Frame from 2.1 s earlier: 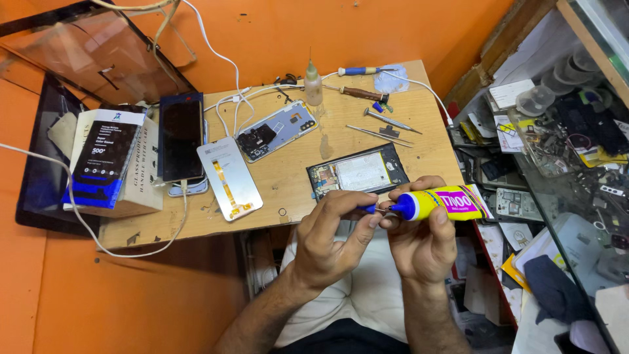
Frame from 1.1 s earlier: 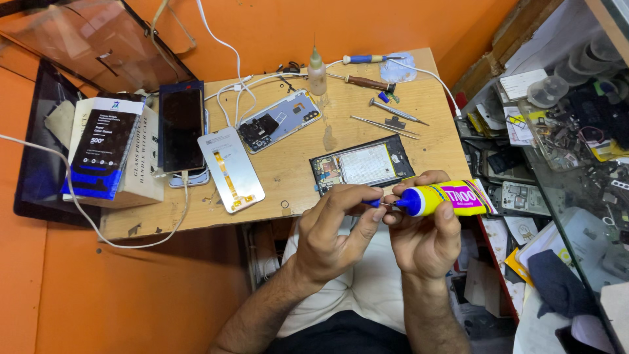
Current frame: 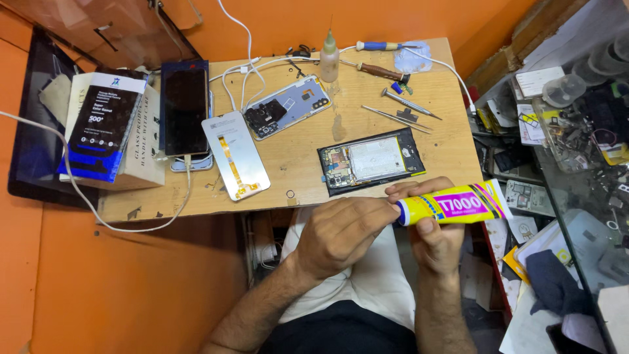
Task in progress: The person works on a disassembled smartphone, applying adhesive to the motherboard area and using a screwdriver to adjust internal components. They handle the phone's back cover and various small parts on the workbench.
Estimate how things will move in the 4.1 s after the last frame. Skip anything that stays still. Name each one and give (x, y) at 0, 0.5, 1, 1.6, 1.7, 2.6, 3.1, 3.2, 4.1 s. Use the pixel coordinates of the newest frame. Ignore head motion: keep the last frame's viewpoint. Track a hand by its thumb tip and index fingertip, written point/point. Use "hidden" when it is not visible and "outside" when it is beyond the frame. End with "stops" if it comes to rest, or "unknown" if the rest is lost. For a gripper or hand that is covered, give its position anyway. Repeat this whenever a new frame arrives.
yellow T7000 glue tube: (450, 205) (440, 220) (513, 154) (436, 116) (434, 115) (442, 112) (436, 115) stops
blue glue cap: (380, 217) (374, 229) (443, 193) hidden hidden hidden (461, 149) stops
left hand: (388, 219)/(393, 208) (379, 240)/(368, 217) (332, 296)/(323, 249) (383, 349)/(379, 317) (391, 345)/(389, 315) (405, 261)/(406, 245) (288, 184)/(277, 174) (282, 170)/(275, 162) (291, 181)/(283, 167)
right hand: (422, 222)/(417, 191) (410, 238)/(403, 207) (468, 153)/(465, 158) (450, 124)/(463, 136) (450, 127)/(462, 135) (456, 114)/(469, 126) (352, 174)/(350, 164) (329, 175)/(324, 165) (319, 174)/(317, 164)

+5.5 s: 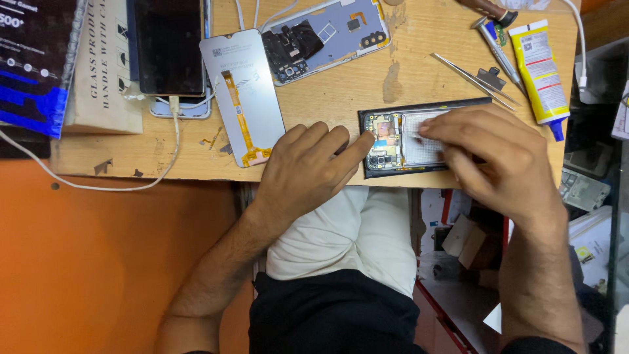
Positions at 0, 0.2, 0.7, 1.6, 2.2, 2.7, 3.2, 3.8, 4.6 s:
opened black smartphone: (423, 139) (434, 143) (440, 132) (434, 122) stops
black motherboard cover: (291, 49) (291, 49) (291, 49) (291, 49) (300, 48) (312, 22) (427, 203) (434, 161) (398, 113)
left hand: (355, 153)/(367, 133) (357, 154)/(369, 138) (379, 176)/(368, 120) (324, 90)/(318, 39) (287, 89)/(290, 12) (314, 80)/outside (394, 223)/(447, 178) (404, 197)/(419, 109) (374, 131)/(378, 104)
right hand: (444, 141)/(429, 129) (451, 175)/(460, 123) (435, 172)/(452, 113) (455, 157)/(476, 112) (461, 151)/(485, 113) (478, 144)/(499, 116) (422, 213)/(432, 165) (429, 200)/(435, 152) (393, 149)/(396, 101)

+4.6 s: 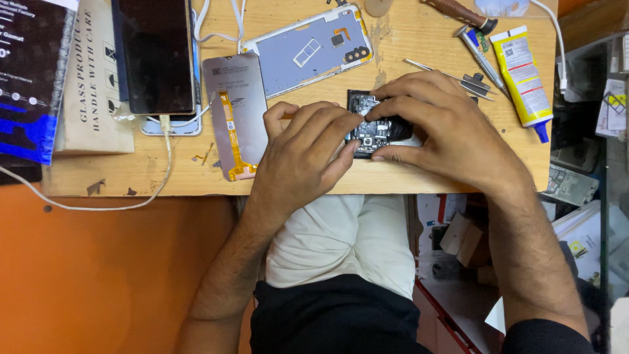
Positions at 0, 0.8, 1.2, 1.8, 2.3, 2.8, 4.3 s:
black motherboard cover: (377, 128) (370, 130) (369, 128) (379, 118) (375, 114) (374, 133) (374, 133)
silver precision screwdriver: (484, 63) (484, 63) (484, 63) (484, 63) (484, 63) (468, 49) (385, 9)
left hand: (356, 146)/(357, 121) (353, 147)/(356, 125) (349, 152)/(356, 124) (354, 155)/(371, 132) (353, 160)/(373, 132) (361, 164)/(376, 134) (331, 110)/(312, 89)
right hand: (375, 162)/(374, 116) (378, 150)/(375, 131) (376, 152)/(374, 126) (417, 132)/(388, 118) (410, 133)/(389, 122) (492, 54)/(506, 38) (356, 59)/outside

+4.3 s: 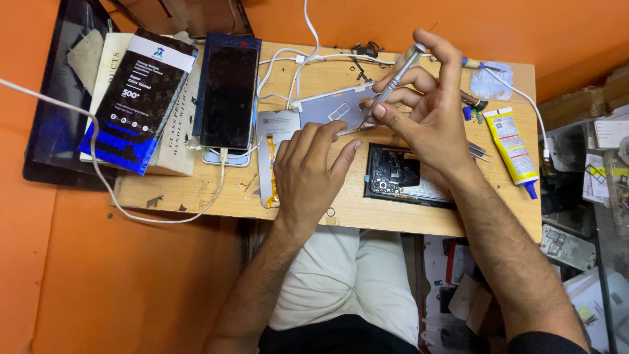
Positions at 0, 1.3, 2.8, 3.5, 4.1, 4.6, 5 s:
silver precision screwdriver: (396, 79) (375, 107) (393, 126) stops
left hand: (356, 144)/(343, 128) (355, 141)/(347, 135) (401, 206)/(384, 166) (399, 202)/(385, 166) stops
right hand: (377, 109)/(421, 41) (366, 123)/(392, 66) (385, 145)/(403, 94) (386, 142)/(407, 92) (385, 143)/(404, 95) stops

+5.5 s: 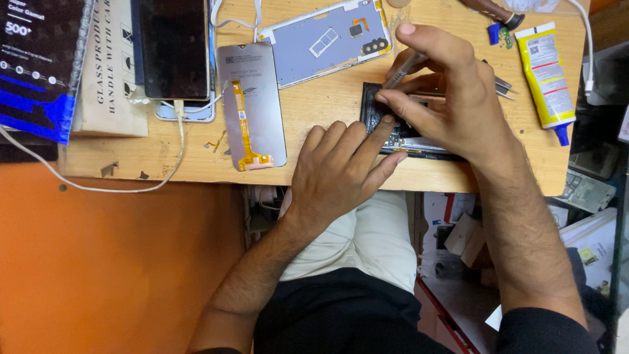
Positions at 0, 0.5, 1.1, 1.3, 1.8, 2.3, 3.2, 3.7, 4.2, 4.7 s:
silver precision screwdriver: (401, 72) (401, 73) (402, 76) (391, 80) (388, 85) (392, 78) (436, 59) (410, 68) (393, 82) (395, 79)
left hand: (403, 159)/(388, 118) (401, 158)/(387, 117) (401, 157)/(383, 120) (401, 158)/(384, 119) (401, 158)/(385, 122) (393, 155)/(385, 121) (374, 153)/(388, 119) (381, 151)/(388, 121) stops
right hand: (382, 92)/(408, 32) (389, 88)/(408, 42) (388, 85)/(384, 46) (384, 91)/(376, 57) (382, 92)/(379, 61) (379, 85)/(377, 48) (414, 73)/(458, 13) (395, 81)/(417, 19) (381, 98)/(390, 51) (377, 88)/(380, 53)

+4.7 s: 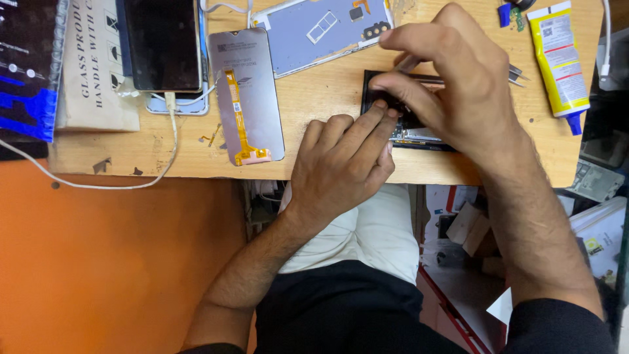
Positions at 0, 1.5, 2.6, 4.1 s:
silver precision screwdriver: (404, 65) (410, 60) (538, 2) outside
left hand: (385, 143)/(392, 110) (380, 93)/(373, 82) (388, 95)/(386, 88) (419, 48)/(427, 22)
right hand: (385, 75)/(389, 36) (403, 66)/(412, 5) (508, 18)/outside outside

